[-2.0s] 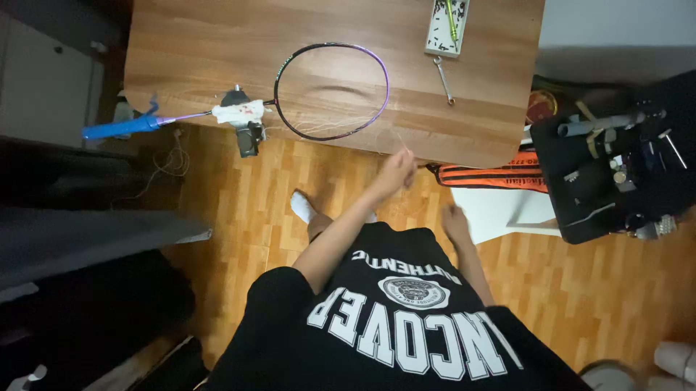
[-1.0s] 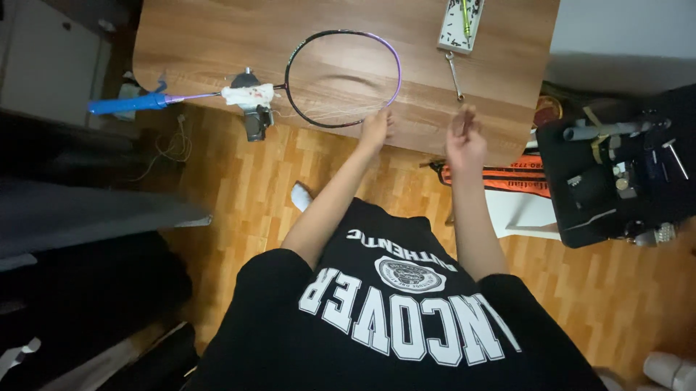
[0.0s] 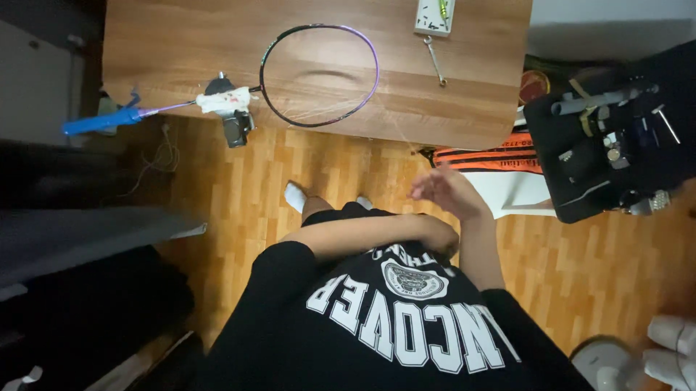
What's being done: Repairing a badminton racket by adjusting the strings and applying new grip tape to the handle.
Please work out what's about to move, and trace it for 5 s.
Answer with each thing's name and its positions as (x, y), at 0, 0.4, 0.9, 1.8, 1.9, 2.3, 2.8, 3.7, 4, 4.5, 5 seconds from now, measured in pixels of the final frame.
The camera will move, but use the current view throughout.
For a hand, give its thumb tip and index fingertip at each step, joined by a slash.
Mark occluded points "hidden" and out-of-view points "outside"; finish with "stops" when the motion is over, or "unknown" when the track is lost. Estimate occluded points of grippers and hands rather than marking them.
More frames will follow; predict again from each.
thin white racket string: (400, 133) (419, 111) (403, 130) (362, 112) (358, 115) (361, 113) (364, 129) (359, 141) (353, 146) (346, 144) (332, 146)
left hand: (443, 262)/(439, 258) (411, 132)/(426, 123) (439, 202)/(442, 201) (405, 175)/(415, 174) (404, 176)/(418, 178) (313, 135)/(311, 138) (301, 140)/(306, 144) (318, 141)/(319, 155) (313, 146)/(320, 160) stops
right hand: (457, 158)/(419, 181) (611, 187)/(612, 191) (458, 171)/(435, 190) (417, 109)/(428, 98) (415, 111)/(423, 98) (417, 96)/(414, 102) (441, 93)/(440, 100) (543, 320)/(530, 316) (481, 275)/(472, 277) (416, 143)/(432, 163) (376, 175)/(384, 173)

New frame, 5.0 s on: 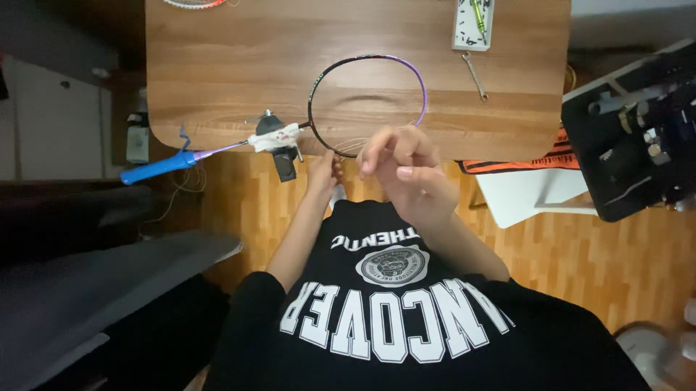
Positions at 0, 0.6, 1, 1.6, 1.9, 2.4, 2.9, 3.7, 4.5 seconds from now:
thin white racket string: (348, 144) (336, 140) (327, 139) (313, 155) (291, 173) (326, 140) (326, 139) (301, 175) (312, 152)
left hand: (332, 149)/(334, 158) (311, 169)/(313, 154) (311, 169)/(313, 154) (290, 174)/(295, 164) (277, 193)/(281, 191) (293, 203)/(308, 207) (314, 125)/(323, 129) (266, 236)/(266, 240) (266, 193)/(280, 198)
right hand: (403, 175)/(410, 172) (418, 171)/(418, 178) (415, 168)/(399, 155) (329, 179)/(330, 157) (286, 187)/(290, 164) (297, 156)/(305, 157) (307, 163)/(305, 172) (325, 130)/(318, 132) (277, 221)/(269, 223)

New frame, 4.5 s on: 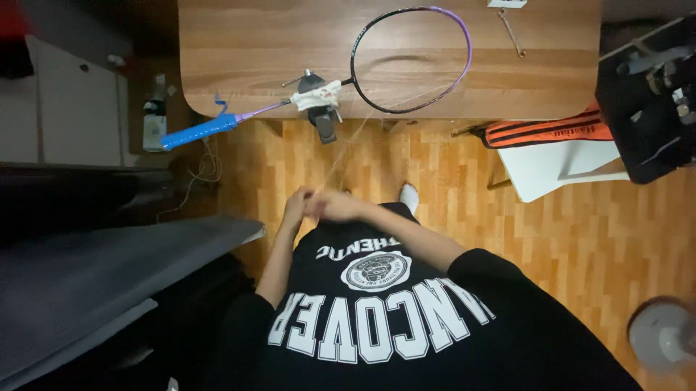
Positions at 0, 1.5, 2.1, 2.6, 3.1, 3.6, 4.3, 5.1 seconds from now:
thin white racket string: (350, 144) (260, 167) (363, 128) (257, 168) (363, 130) (265, 171) (353, 118) (375, 123)
left hand: (303, 187)/(315, 192) (201, 200)/(202, 201) (344, 164)/(352, 165) (178, 204)/(180, 199) (337, 169)/(348, 166) (195, 203)/(203, 201) (260, 156)/(269, 155) (353, 145)/(360, 144)
right hand: (320, 215)/(312, 218) (391, 107)/(375, 103) (323, 223)/(319, 226) (390, 109)/(367, 106) (312, 232)/(309, 233) (383, 103)/(373, 104) (336, 149)/(333, 142) (351, 155)/(347, 159)

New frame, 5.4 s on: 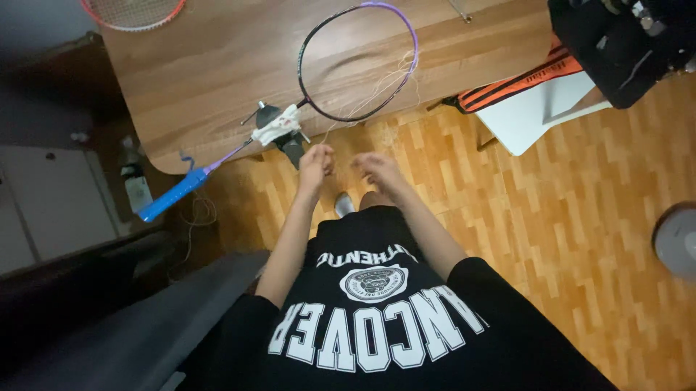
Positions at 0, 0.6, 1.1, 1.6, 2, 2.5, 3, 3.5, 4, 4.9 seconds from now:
thin white racket string: (333, 126) (315, 150) (369, 105) (235, 199) (225, 262) (316, 173) (319, 148) (319, 170) (228, 201) (254, 184)
left hand: (321, 145)/(331, 152) (273, 173)/(284, 178) (253, 179)/(263, 181) (182, 237)/(190, 228) (124, 333)/(139, 329) (245, 261)/(247, 256) (245, 217)/(241, 207) (245, 234)/(244, 224) (194, 235)/(193, 232) (223, 218)/(220, 214)
right hand: (363, 163)/(355, 160) (448, 92)/(446, 88) (512, 97)/(515, 97) (409, 137)/(403, 146) (306, 160)/(291, 166) (277, 252)/(285, 258) (316, 168)/(299, 155) (306, 252)/(302, 258) (315, 155)/(303, 144) (308, 165)/(299, 156)

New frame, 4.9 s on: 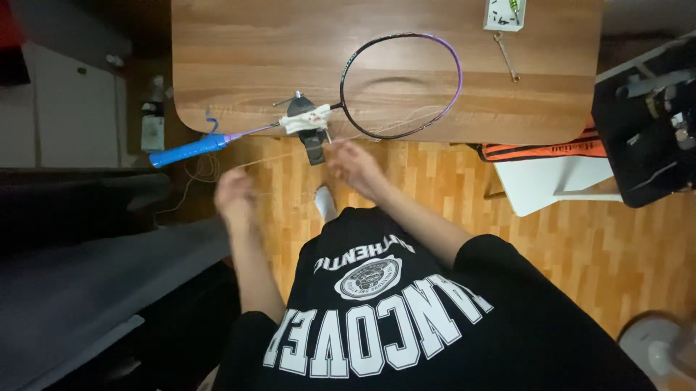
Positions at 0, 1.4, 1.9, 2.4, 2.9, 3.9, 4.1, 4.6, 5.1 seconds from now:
thin white racket string: (283, 155) (367, 130) (379, 128) (257, 156) (379, 144) (374, 134) (368, 136) (355, 140) (371, 133)
left hand: (241, 180)/(239, 175) (181, 196)/(164, 194) (325, 176)/(335, 171) (154, 180)/(164, 181) (329, 193)/(334, 197) (335, 160)/(342, 157) (359, 147)/(364, 146) (329, 151)/(336, 160) (339, 172)/(340, 182)
right hand: (342, 154)/(334, 142) (338, 162)/(332, 163) (304, 212)/(305, 209) (365, 127)/(363, 124) (296, 236)/(292, 238) (362, 147)/(364, 151) (349, 170)/(349, 170) (334, 171)/(328, 164) (362, 137)/(358, 142)

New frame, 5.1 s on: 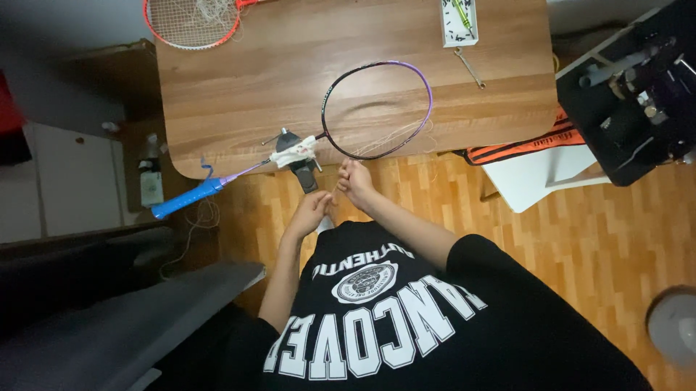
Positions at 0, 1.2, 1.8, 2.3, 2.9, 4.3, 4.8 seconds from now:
thin white racket string: (357, 155) (338, 172) (333, 158) (391, 125) (378, 130) (397, 133) (387, 130)
left hand: (331, 196)/(333, 206) (264, 232)/(268, 235) (199, 221)/(199, 216) (243, 231)/(235, 245) (263, 217)/(261, 231) (371, 157)/(369, 151) (383, 124)/(387, 129)
right hand: (349, 160)/(345, 165) (305, 241)/(304, 246) (370, 162)/(365, 161) (425, 108)/(429, 112) (413, 115)/(411, 116) (484, 173)/(476, 174) (479, 199)/(475, 205)

